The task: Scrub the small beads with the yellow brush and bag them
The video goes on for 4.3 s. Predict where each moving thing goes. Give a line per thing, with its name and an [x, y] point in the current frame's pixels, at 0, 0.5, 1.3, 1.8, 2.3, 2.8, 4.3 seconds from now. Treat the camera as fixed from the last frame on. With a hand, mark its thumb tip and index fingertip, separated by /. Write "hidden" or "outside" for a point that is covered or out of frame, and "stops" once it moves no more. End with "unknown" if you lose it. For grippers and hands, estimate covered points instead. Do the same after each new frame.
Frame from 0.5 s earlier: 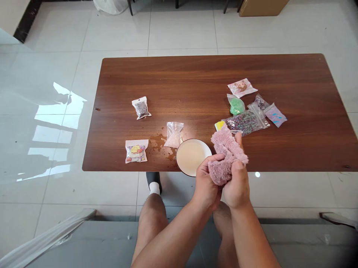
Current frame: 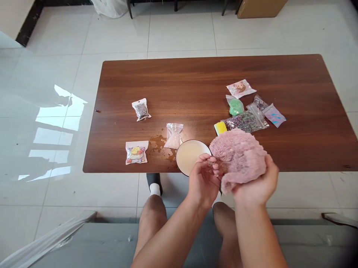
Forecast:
pink fluffy cloth: [239, 156] [281, 150] [261, 150] stops
yellow-bristled brush: [221, 130] [221, 130] [243, 147] [203, 159] [193, 161] [209, 162] [195, 164]
left hand: [212, 163]/[208, 158] [200, 151]/[198, 157] [194, 150]/[192, 138] [180, 145]/[193, 137] [176, 144]/[188, 136] [181, 144]/[184, 139] [179, 142]/[193, 135]
right hand: [267, 153]/[247, 148] [301, 150]/[286, 135] [233, 157]/[232, 145] [216, 181]/[199, 161] [210, 181]/[191, 163] [216, 175]/[215, 151] [203, 177]/[195, 160]

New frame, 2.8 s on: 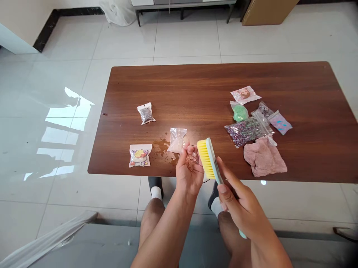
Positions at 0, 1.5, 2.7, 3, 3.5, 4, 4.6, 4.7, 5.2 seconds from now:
yellow-bristled brush: [213, 168] [199, 170] [203, 165] [203, 165] [201, 167] [201, 169] [194, 176] [193, 177] [202, 178]
handful of translucent pink beads: [192, 159] hidden hidden hidden [188, 165] hidden hidden hidden hidden
left hand: [185, 149]/[188, 144] [183, 147]/[197, 141] [181, 146]/[197, 139] [180, 146]/[192, 139] [185, 146]/[188, 137] [180, 148]/[194, 140] [181, 147]/[193, 151] [180, 147]/[191, 152] [180, 148]/[188, 150]
right hand: [220, 182]/[219, 157] [206, 183]/[199, 165] [209, 183]/[202, 164] [210, 182]/[205, 161] [207, 183]/[203, 164] [205, 185]/[200, 167] [201, 193]/[194, 172] [201, 192]/[194, 172] [212, 186]/[203, 166]

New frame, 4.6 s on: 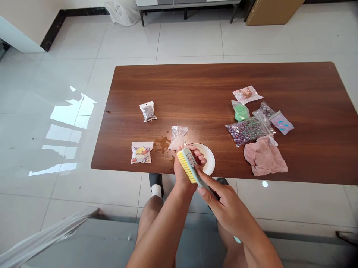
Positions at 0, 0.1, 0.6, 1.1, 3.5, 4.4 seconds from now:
pink fluffy cloth: [265, 157] [265, 157] [265, 157] [265, 157] [219, 158] hidden
yellow-bristled brush: [194, 173] [193, 173] [201, 174] [221, 147] stops
left hand: [182, 144]/[193, 148] [181, 145]/[191, 150] [180, 146]/[188, 148] [185, 145]/[186, 157] [212, 157]/[230, 148] [208, 156]/[217, 155]
right hand: [200, 189]/[193, 169] [200, 188]/[193, 169] [210, 182]/[202, 163] [222, 157]/[221, 153] [214, 171]/[219, 148] unknown

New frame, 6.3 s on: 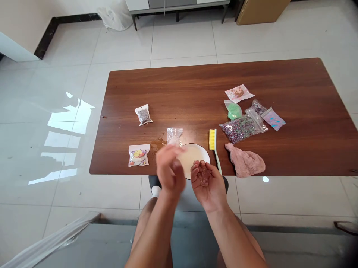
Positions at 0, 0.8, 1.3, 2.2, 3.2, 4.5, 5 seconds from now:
small clear zip bag of pale pink beads: [174, 137] [157, 137] [169, 172] [201, 184] [190, 175] [184, 174] [202, 180]
handful of translucent pink beads: [204, 179] [217, 171] [214, 174] [226, 174] [228, 173] [228, 170] [230, 176]
left hand: [174, 155]/[174, 148] [155, 141]/[153, 136] [162, 185]/[171, 153] [213, 201]/[203, 163] [193, 174]/[193, 159] [196, 193]/[189, 165] [211, 195]/[205, 173]
right hand: [203, 163]/[201, 165] [217, 157]/[217, 161] [217, 160]/[217, 159] [232, 161]/[233, 159] [235, 156]/[235, 159] [235, 155]/[240, 158] [246, 160]/[237, 167]

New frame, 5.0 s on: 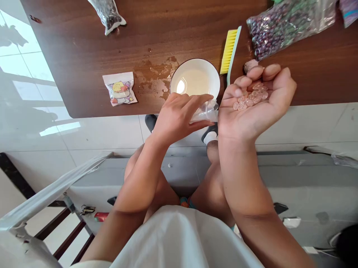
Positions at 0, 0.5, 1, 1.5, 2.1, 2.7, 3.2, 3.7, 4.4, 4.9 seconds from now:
yellow-bristled brush: [230, 60] [230, 60] [230, 60] [230, 60] [230, 60] [230, 60] [230, 60] [230, 65] [230, 64] [243, 60]
small clear zip bag of pale pink beads: [205, 112] [204, 111] [204, 110] [204, 106] [205, 106] [191, 93] [142, 70] [144, 66] stops
handful of translucent pink beads: [251, 98] [244, 98] [237, 100] [231, 101] [227, 97] hidden hidden hidden hidden hidden
left hand: [215, 125]/[210, 101] [215, 123]/[210, 98] [213, 122]/[208, 96] [213, 122]/[207, 92] [213, 121]/[207, 91] [199, 102]/[192, 67] [146, 67]/[130, 51] [142, 62]/[128, 35] [209, 92]/[197, 95] [218, 105]/[199, 103]
right hand: [291, 66]/[273, 77] outside/[260, 92] [271, 60]/[262, 37] [259, 71]/[274, 27] [254, 77]/[259, 41] [300, 73]/[291, 11] [230, 82]/[231, 69] [226, 89]/[229, 76] [227, 93]/[228, 81] [239, 81]/[234, 79]

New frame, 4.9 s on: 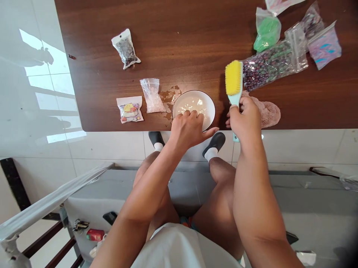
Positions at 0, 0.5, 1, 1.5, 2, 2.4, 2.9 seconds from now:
yellow-bristled brush: [234, 92] [242, 84] [244, 82] [228, 78] [178, 116] hidden [167, 120]
left hand: [215, 127]/[198, 124] [216, 128]/[196, 130] [212, 101]/[194, 126] [180, 87]/[198, 93] [174, 91]/[194, 82] [178, 91]/[189, 85] [179, 87]/[199, 74]
right hand: [233, 108]/[229, 105] [233, 105]/[231, 103] [234, 104]/[233, 106] [227, 109]/[237, 82] [200, 134]/[190, 114] [211, 128]/[209, 99] [196, 139]/[189, 116]

